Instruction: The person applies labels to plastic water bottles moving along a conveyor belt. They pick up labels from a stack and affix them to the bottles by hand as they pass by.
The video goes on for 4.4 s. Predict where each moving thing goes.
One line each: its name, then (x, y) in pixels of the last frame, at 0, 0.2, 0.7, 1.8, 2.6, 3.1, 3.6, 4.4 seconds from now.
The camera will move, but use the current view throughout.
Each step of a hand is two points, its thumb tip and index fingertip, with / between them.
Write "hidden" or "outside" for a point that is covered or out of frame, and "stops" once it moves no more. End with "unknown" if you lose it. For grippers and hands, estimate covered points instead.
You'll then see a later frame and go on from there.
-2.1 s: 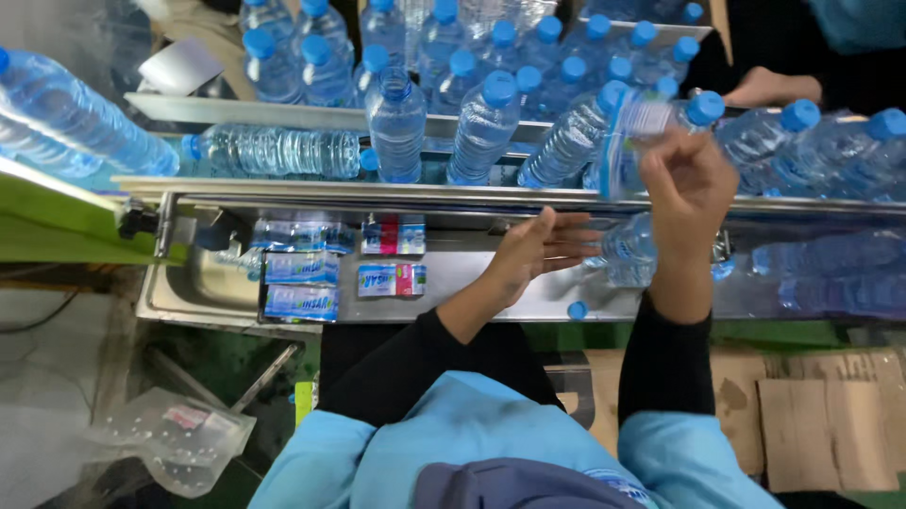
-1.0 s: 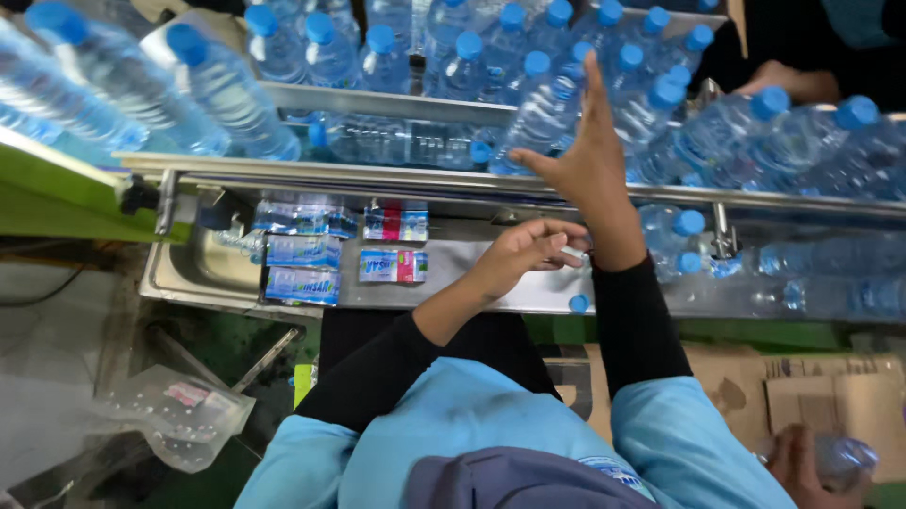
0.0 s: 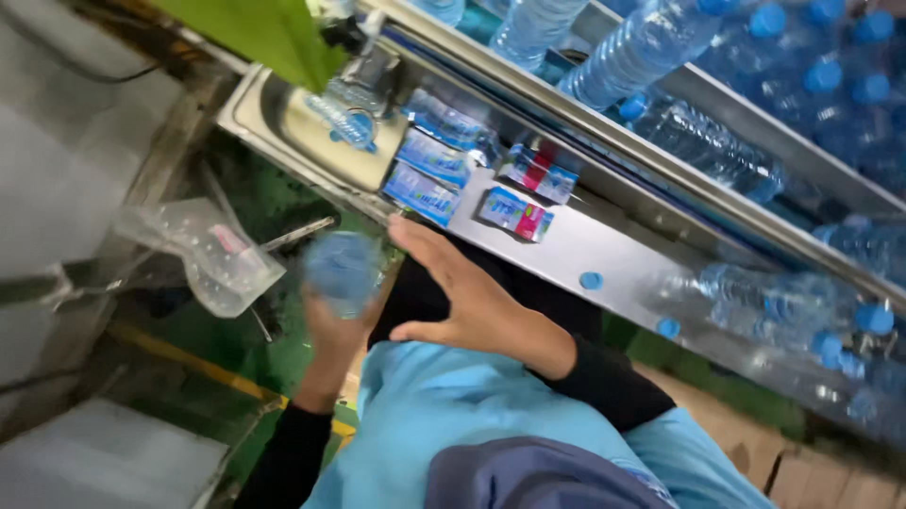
clear uncapped plastic bottle: (343, 271) (245, 256) hidden hidden hidden hidden hidden hidden
stack of blue labels: (420, 192) (420, 192) (420, 192) (549, 273) (596, 288) (667, 265) (780, 245) (853, 239)
left hand: (387, 303)/(341, 255) (284, 272)/(226, 271) (277, 240)/(297, 228) (558, 255)/(552, 238) (641, 278)/(630, 249) (731, 269)/(715, 234) (846, 245)/(831, 235) (894, 237)/(885, 217)
right hand: (390, 343)/(390, 230) (414, 276)/(414, 235) (421, 280)/(419, 260) (598, 296)/(589, 252) (751, 85)/(744, 86) unknown

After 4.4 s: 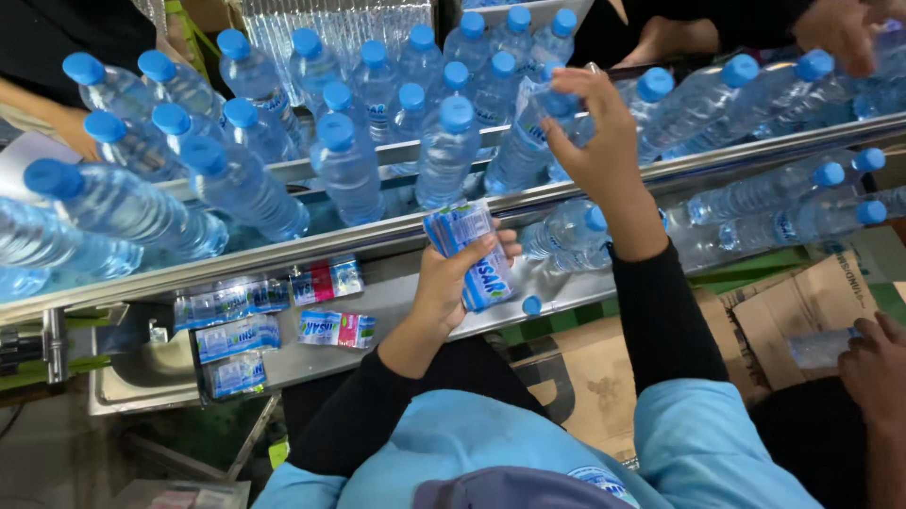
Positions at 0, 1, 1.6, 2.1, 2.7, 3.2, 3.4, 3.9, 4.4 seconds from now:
stack of blue labels: (470, 254) (500, 247) (513, 246) (507, 259) (508, 252) (483, 249) (472, 236) (491, 245) (485, 246)
blue sleeve label: (545, 110) (703, 114) (703, 114) hidden hidden hidden hidden hidden hidden
blue sleeve label: hidden (598, 115) (706, 124) (706, 124) (706, 124) hidden hidden hidden hidden
blue sleeve label: hidden hidden hidden (587, 75) (621, 145) (621, 145) (621, 145) (621, 145) hidden
blue sleeve label: hidden hidden hidden hidden hidden hidden (477, 204) (561, 92) (597, 137)
left hand: (496, 240)/(498, 224) (524, 231)/(527, 220) (527, 208)/(523, 217) (525, 250)/(530, 231) (522, 223)/(518, 226) (478, 208)/(501, 224) (470, 197)/(480, 208) (510, 228)/(512, 214) (508, 220)/(505, 217)
right hand: (541, 121)/(553, 86) (570, 103)/(582, 77) (535, 226)/(551, 196) (533, 100)/(538, 98) (566, 152)/(631, 69) (528, 183)/(534, 174) (500, 215)/(507, 206) (560, 94)/(572, 87) (562, 185)/(610, 130)

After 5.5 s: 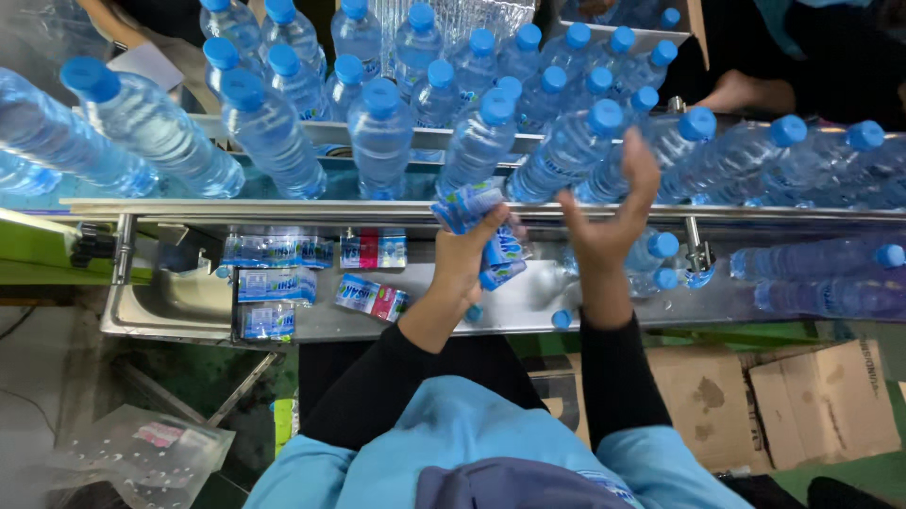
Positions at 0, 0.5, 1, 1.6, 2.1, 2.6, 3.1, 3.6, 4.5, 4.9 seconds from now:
stack of blue labels: (483, 233) (505, 239) (502, 243) (503, 247) (494, 241) (515, 231) (502, 235) (497, 237) (473, 239) (480, 242)
blue sleeve label: hidden (629, 105) (705, 152) (705, 152) (705, 152) hidden hidden hidden hidden hidden
blue sleeve label: hidden hidden hidden (532, 219) (580, 122) (726, 163) (726, 163) (726, 163) hidden hidden
blue sleeve label: hidden hidden hidden hidden hidden (538, 207) (594, 131) (636, 152) (636, 152) hidden
blue sleeve label: hidden hidden hidden hidden hidden hidden hidden (555, 188) (608, 148) (608, 148)
left hand: (506, 206)/(506, 211) (522, 221)/(530, 209) (527, 223)/(527, 226) (518, 217)/(515, 224) (523, 224)/(521, 216) (532, 201)/(521, 198) (532, 222)/(533, 213) (514, 200)/(515, 211) (500, 219)/(504, 216) (496, 213)/(493, 217)
right hand: (540, 190)/(609, 144) (609, 140)/(616, 139) (581, 165)/(666, 126) (537, 223)/(548, 220) (554, 119)/(582, 85) (564, 209)/(570, 212) (582, 131)/(636, 86) (556, 184)/(563, 188) (552, 168)/(633, 106) (536, 222)/(545, 214)

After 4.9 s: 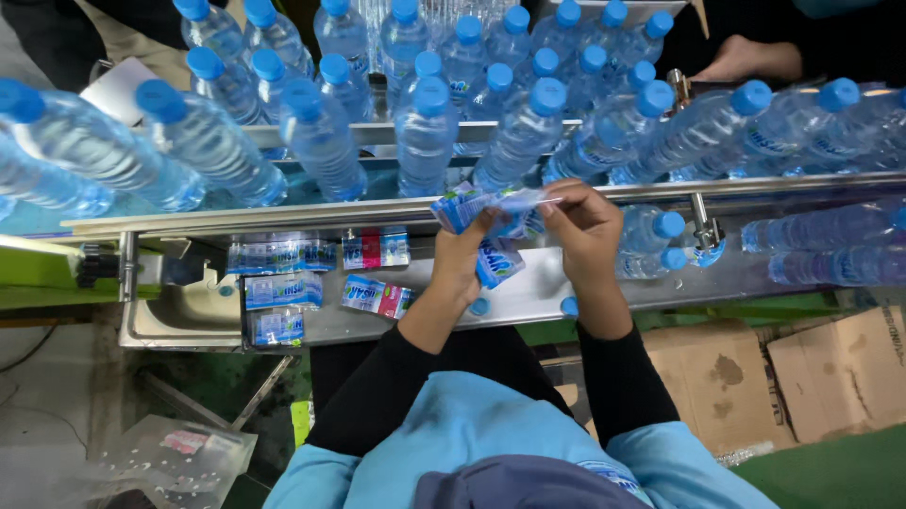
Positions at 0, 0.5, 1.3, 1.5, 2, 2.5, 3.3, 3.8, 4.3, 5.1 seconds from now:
stack of blue labels: (478, 235) (458, 234) (477, 230) (469, 223) (501, 227) (503, 229) (534, 227) (536, 225) (535, 221) (529, 218)
blue sleeve label: (521, 209) (495, 107) (608, 139) (608, 139) (608, 139) hidden hidden hidden hidden hidden
blue sleeve label: hidden hidden (518, 96) (524, 120) (524, 120) (524, 120) hidden hidden hidden hidden
blue sleeve label: hidden hidden hidden hidden (558, 165) (570, 91) (658, 130) (658, 130) hidden hidden
blue sleeve label: hidden hidden hidden hidden hidden hidden (636, 192) (699, 131) stops
left hand: (492, 204)/(490, 208) (476, 218)/(481, 197) (486, 208)/(497, 198) (491, 205)/(493, 192) (503, 194)/(516, 200) (521, 210)/(527, 198) (564, 193)/(557, 192) (567, 212)/(570, 199) (563, 192)/(563, 194) (551, 212)/(558, 192)
right hand: (533, 210)/(541, 201) (489, 105)/(507, 57) (520, 88)/(530, 78) (515, 123)/(577, 57) (587, 156)/(591, 158) (561, 99)/(591, 91) (622, 163)/(630, 166) (608, 135)/(682, 61) (620, 190)/(626, 185) (624, 76)/(630, 78)

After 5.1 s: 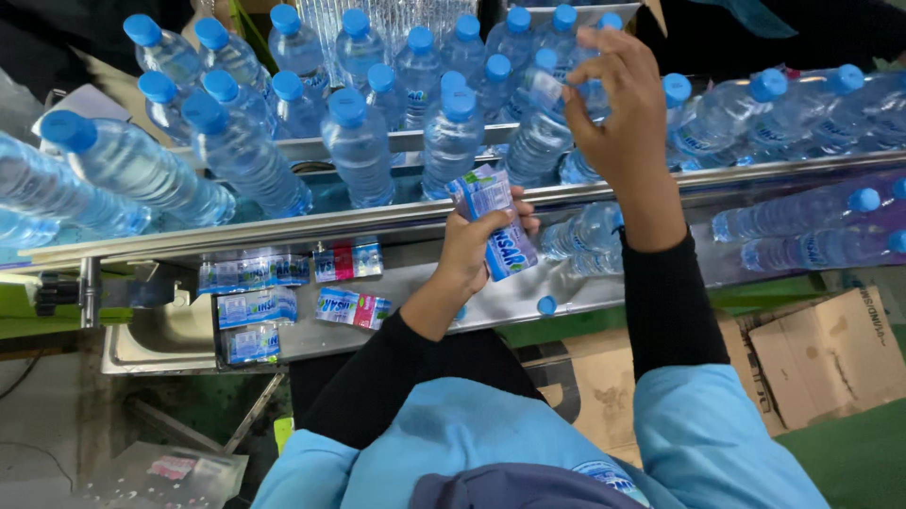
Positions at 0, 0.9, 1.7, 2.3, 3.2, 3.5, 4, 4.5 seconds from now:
stack of blue labels: (494, 222) (511, 229) (496, 230) (493, 229) (497, 229) (495, 232) (497, 231) (474, 228)
blue sleeve label: (549, 92) (646, 127) hidden hidden hidden hidden hidden hidden
blue sleeve label: hidden (554, 200) (570, 145) (570, 145) hidden hidden hidden hidden
blue sleeve label: hidden hidden hidden (566, 113) (661, 134) (661, 134) hidden hidden
blue sleeve label: hidden hidden hidden hidden (538, 194) (558, 86) (571, 137) (571, 137)
left hand: (515, 215)/(521, 194) (526, 193)/(529, 199) (520, 198)/(511, 200) (515, 219)/(518, 200) (504, 189)/(513, 204) (496, 190)/(519, 201) (525, 211)/(514, 201) (499, 215)/(485, 207)
right hand: (569, 78)/(574, 80) (583, 176)/(589, 179) (516, 215)/(557, 167) (552, 109)/(593, 59) (565, 173)/(575, 175) (544, 95)/(547, 85) (550, 181)/(616, 151) (532, 190)/(532, 185)

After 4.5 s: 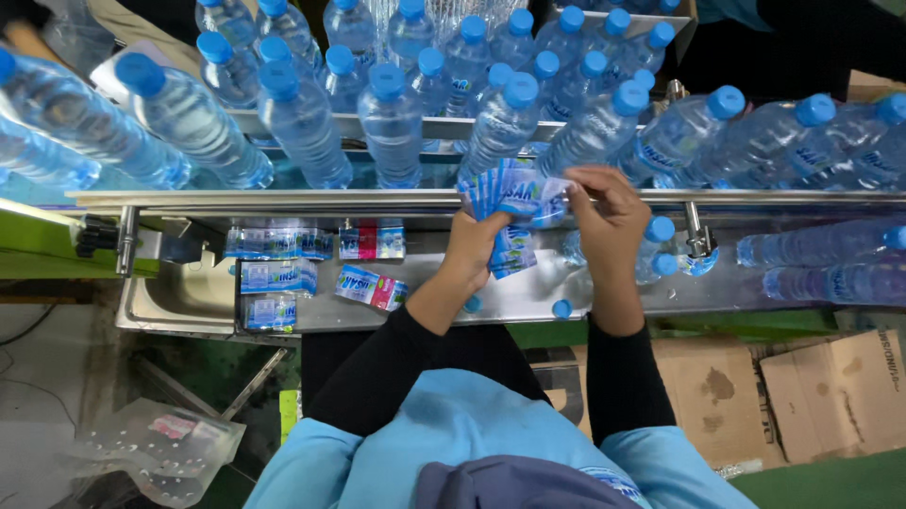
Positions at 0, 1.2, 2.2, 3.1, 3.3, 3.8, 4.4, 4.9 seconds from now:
stack of blue labels: (500, 222) (516, 214) (493, 208) (512, 216) (508, 213) (517, 209) (534, 217) (525, 221)
blue sleeve label: (535, 197) (644, 139) hidden hidden hidden hidden hidden hidden
blue sleeve label: hidden (527, 184) (665, 136) hidden hidden hidden hidden hidden
blue sleeve label: hidden hidden (552, 86) (714, 146) (714, 146) hidden hidden hidden
blue sleeve label: hidden hidden hidden (611, 130) (611, 86) (769, 137) stops
left hand: (527, 211)/(514, 202) (537, 185)/(523, 181) (507, 181)/(515, 175) (514, 173)/(535, 182) (520, 193)/(531, 178) (544, 193)/(544, 184) (565, 198)/(557, 196) (550, 187)/(545, 191)
right hand: (565, 189)/(566, 184) (544, 193)/(564, 170) (556, 105)/(555, 110) (598, 135)/(608, 138) (557, 86)/(563, 84) (593, 116)/(677, 60) (619, 169)/(709, 119) (594, 166)/(597, 165)

